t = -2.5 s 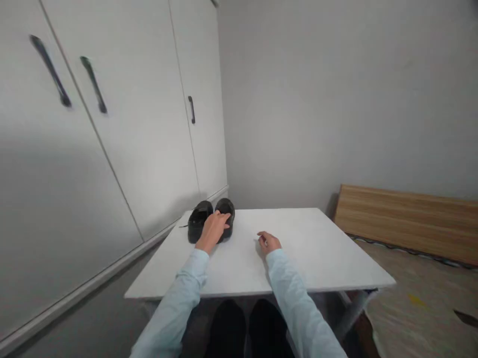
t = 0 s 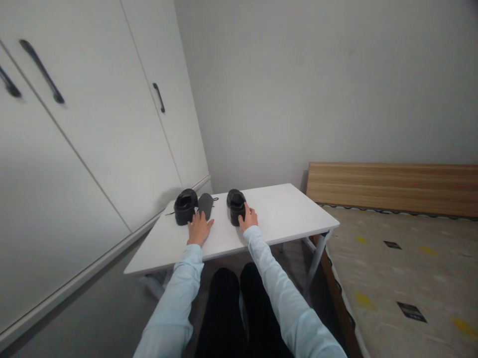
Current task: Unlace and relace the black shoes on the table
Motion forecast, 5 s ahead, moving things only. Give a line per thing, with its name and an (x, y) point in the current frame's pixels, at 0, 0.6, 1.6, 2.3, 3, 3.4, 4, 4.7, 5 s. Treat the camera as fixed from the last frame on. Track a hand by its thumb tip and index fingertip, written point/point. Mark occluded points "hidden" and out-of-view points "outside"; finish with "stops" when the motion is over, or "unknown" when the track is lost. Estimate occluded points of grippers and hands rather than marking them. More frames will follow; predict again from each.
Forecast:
black leather shoe: (236, 207) (236, 207) (236, 203) (247, 204) (254, 205) stops
gray insole: (205, 206) (204, 207) (211, 203) (228, 212) (240, 209) stops
left hand: (211, 220)/(203, 212) (207, 221)/(207, 221) (205, 200)/(207, 198) (231, 224)/(234, 215) (241, 225)/(244, 222) (244, 224)/(245, 227) (234, 216)/(236, 213) (217, 214)/(213, 209) (228, 214)/(224, 211)
right hand: (240, 217)/(243, 204) (236, 219)/(236, 207) (235, 223)/(235, 211) (245, 220)/(246, 209) (254, 218)/(255, 206) (255, 217)/(256, 206) (256, 209)/(256, 202) (261, 202)/(253, 203) (261, 202)/(254, 203)

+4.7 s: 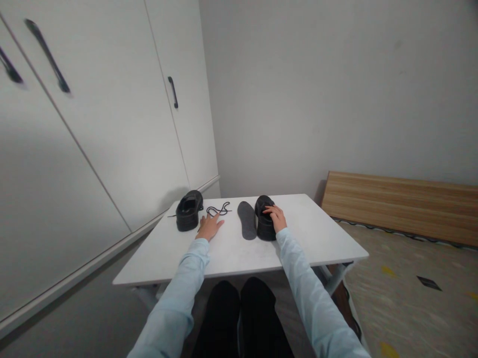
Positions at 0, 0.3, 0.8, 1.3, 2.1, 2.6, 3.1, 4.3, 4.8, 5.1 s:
black leather shoe: (265, 218) (266, 218) (265, 218) (265, 218) (266, 218) (265, 218) (265, 220) hidden (251, 226) (252, 225)
gray insole: (247, 220) (247, 220) (247, 220) (247, 220) (247, 220) (248, 221) (245, 220) (248, 239) (250, 251) (245, 245)
black shoelace: (217, 211) (226, 212) (229, 218) (230, 217) (230, 222) stops
left hand: (222, 221)/(218, 214) (234, 222)/(230, 218) (246, 233)/(238, 228) (239, 222)/(235, 220) (242, 210)/(243, 209) (246, 216)/(243, 206) (242, 201)/(244, 199) (250, 203)/(251, 203) (246, 213)/(250, 216) (251, 218)/(250, 223)
right hand: (272, 213)/(263, 214) (272, 214)/(264, 214) (272, 214)/(263, 214) (270, 214)/(262, 215) (269, 215)/(262, 215) (269, 213)/(264, 209) (265, 215)/(261, 203) (253, 213)/(250, 212) (252, 213)/(250, 215) (250, 209)/(252, 212)

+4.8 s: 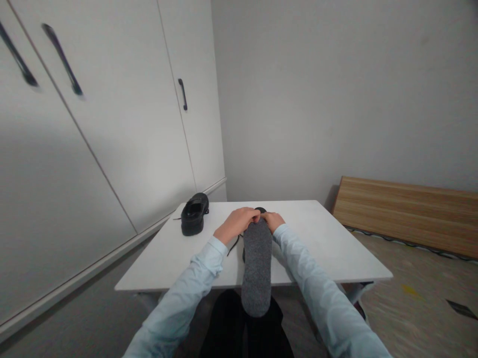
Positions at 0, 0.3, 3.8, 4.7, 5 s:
right hand: (259, 219)/(257, 222) (257, 215)/(259, 218) (267, 229)/(263, 216) (268, 225)/(262, 216) (269, 224)/(263, 215)

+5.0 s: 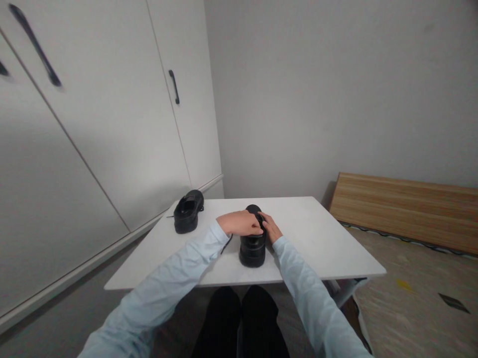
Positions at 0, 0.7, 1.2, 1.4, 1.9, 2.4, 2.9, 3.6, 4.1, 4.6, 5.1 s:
black shoelace: (226, 243) (226, 243) (226, 243) (226, 243) (226, 243) (226, 243) (226, 243) (235, 231) stops
left hand: (262, 232)/(256, 237) (257, 258)/(259, 240) (254, 260)/(254, 244) (256, 260)/(249, 248) (257, 259)/(247, 252) (256, 259)/(249, 249) (233, 192)/(238, 193) (239, 220)/(242, 220) (237, 223)/(236, 220) (239, 214)/(238, 214) (240, 215)/(240, 216)
right hand: (263, 221)/(257, 213) (263, 221)/(258, 212) (263, 222)/(257, 213) (263, 221)/(257, 213) (261, 222)/(258, 213) (254, 217)/(250, 208) (244, 216)/(243, 212) (249, 218)/(243, 215) (250, 218)/(244, 216) (249, 218)/(246, 210) (249, 217)/(247, 213)

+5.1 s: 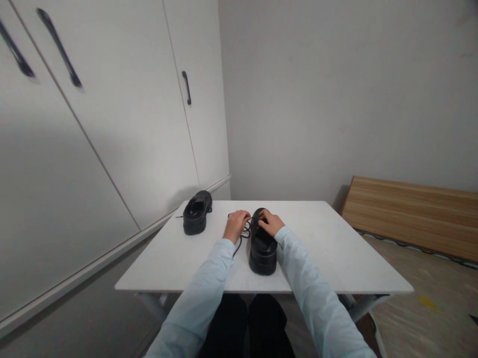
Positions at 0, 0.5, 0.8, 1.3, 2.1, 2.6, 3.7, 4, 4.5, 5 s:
black shoelace: (245, 232) (247, 233) (248, 232) (247, 234) (245, 239) (244, 235) (275, 219) stops
left hand: (250, 218)/(250, 219) (251, 218)/(253, 219) (252, 217)/(253, 219) (253, 216)/(253, 217) (254, 216)/(259, 213) (260, 214)/(261, 216) (273, 219)/(273, 220) (274, 219)/(275, 220) (271, 218)/(278, 215) (272, 218)/(279, 214)
right hand: (260, 221)/(258, 217) (261, 219)/(256, 216) (260, 219)/(256, 218) (259, 217)/(257, 218) (263, 213)/(260, 213) (264, 211)/(263, 213) (284, 218)/(280, 218) (283, 217)/(279, 218) (281, 214)/(279, 218) (275, 219)/(279, 222)

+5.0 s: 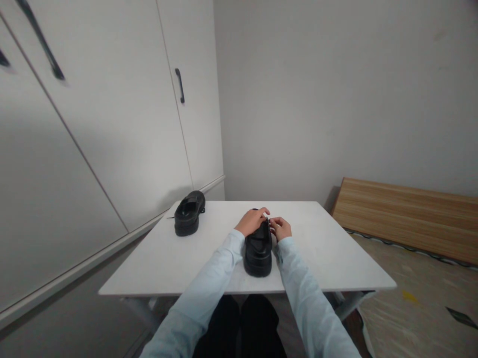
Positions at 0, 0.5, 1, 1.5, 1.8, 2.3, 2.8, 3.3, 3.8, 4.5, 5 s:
black shoelace: (270, 221) (239, 233) (239, 233) (238, 225) (268, 218) (268, 216) (268, 216) (268, 216) (264, 215) (251, 200) (253, 191)
left hand: (264, 218)/(271, 214) (243, 215)/(244, 215) (224, 256)/(225, 251) (242, 207)/(243, 208) (262, 214)/(262, 211) (266, 219)/(267, 215) (268, 219)/(269, 218) (269, 219)/(270, 220) (269, 215)/(267, 216) (260, 186)/(258, 186) (267, 164)/(265, 164)
right hand: (268, 219)/(271, 222) (272, 216)/(276, 220) (276, 214)/(279, 219) (276, 213)/(276, 216) (273, 214)/(272, 215) (271, 214)/(271, 216) (270, 214)/(270, 216) (270, 214)/(269, 215) (259, 223)/(264, 208) (256, 228)/(261, 214) (256, 228)/(262, 213)

